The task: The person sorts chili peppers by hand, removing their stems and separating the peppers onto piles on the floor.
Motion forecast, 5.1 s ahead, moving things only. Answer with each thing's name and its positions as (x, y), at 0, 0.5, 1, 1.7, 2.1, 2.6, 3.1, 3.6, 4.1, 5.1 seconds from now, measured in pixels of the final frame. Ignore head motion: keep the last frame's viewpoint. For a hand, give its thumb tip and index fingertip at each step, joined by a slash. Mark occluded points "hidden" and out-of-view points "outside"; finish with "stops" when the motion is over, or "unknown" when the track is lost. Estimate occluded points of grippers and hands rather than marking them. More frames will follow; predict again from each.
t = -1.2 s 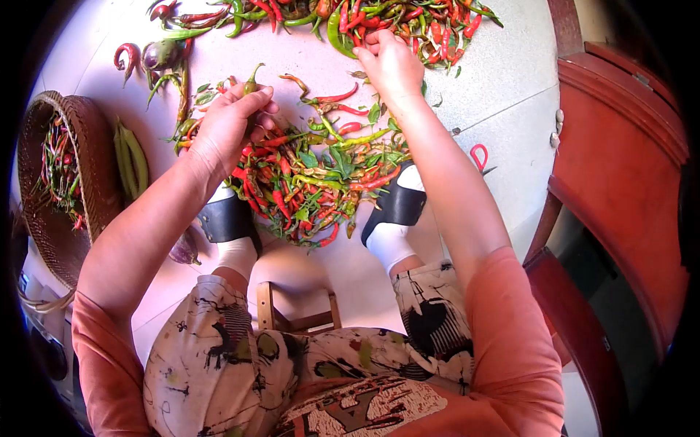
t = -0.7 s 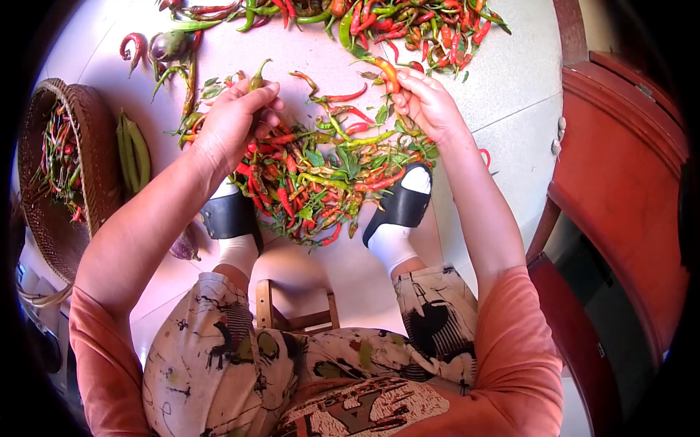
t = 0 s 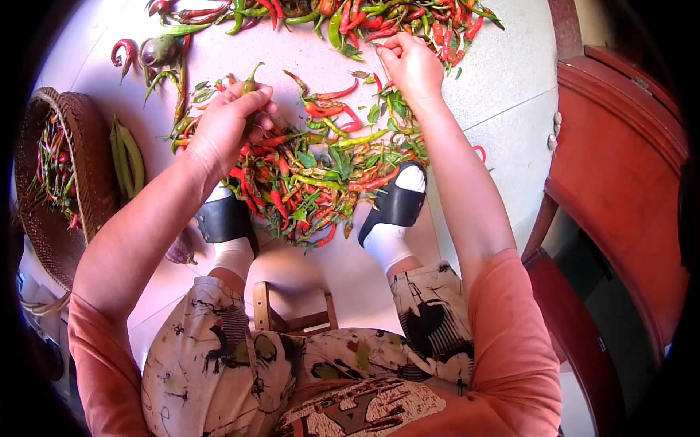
bunch of green and red chilies: (248, 93) (248, 94) (257, 97) (285, 114) (284, 114) (280, 119) (282, 97) (285, 107) (285, 107) (275, 100)
small thin red chili: (378, 82) (378, 82) (378, 82) (377, 78) (363, 83) hidden hidden hidden hidden hidden
short dark red chili: hidden (407, 74) (408, 63) (408, 63) (408, 63) (408, 64) (303, 114) (303, 114) hidden hidden
small red chili with leafy stem: hidden hidden hidden (435, 60) (435, 60) (435, 60) (435, 60) (435, 51) (457, 69) (390, 78)
left hand: (266, 90)/(269, 94) (267, 91)/(268, 95) (274, 95)/(277, 97) (289, 94)/(296, 120) (308, 120)/(309, 118) (304, 124)/(309, 127) (296, 97)/(311, 93) (297, 115)/(317, 94) (304, 123)/(314, 99) (302, 105)/(302, 108)
right hand: (383, 50)/(392, 47) (395, 80)/(398, 74) (397, 90)/(400, 83) (375, 89)/(385, 83) (364, 100)/(360, 102) (414, 63)/(413, 55) (324, 116)/(320, 104) (428, 54)/(441, 55) (466, 66)/(461, 62) (390, 60)/(369, 58)

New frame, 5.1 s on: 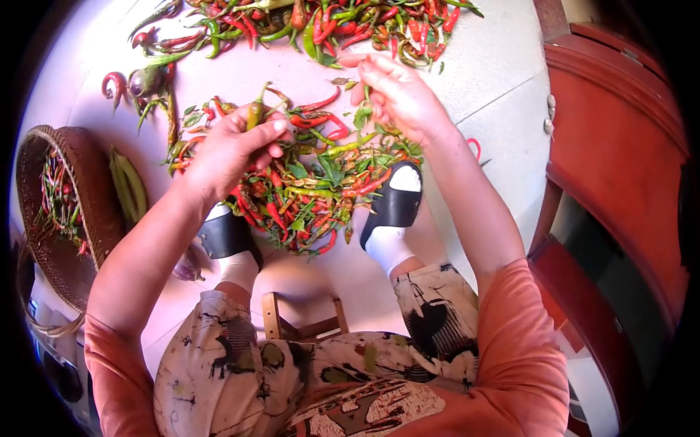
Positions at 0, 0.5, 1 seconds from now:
bunch of green and red chilies: (255, 119) (255, 115) (227, 96)
small red chili with leafy stem: (364, 83) (288, 107) (261, 80)
left hand: (281, 121)/(282, 123) (287, 118)/(291, 119) (258, 87)/(263, 93)
right hand: (361, 65)/(343, 65) (296, 102)/(290, 94) (312, 165)/(302, 129)

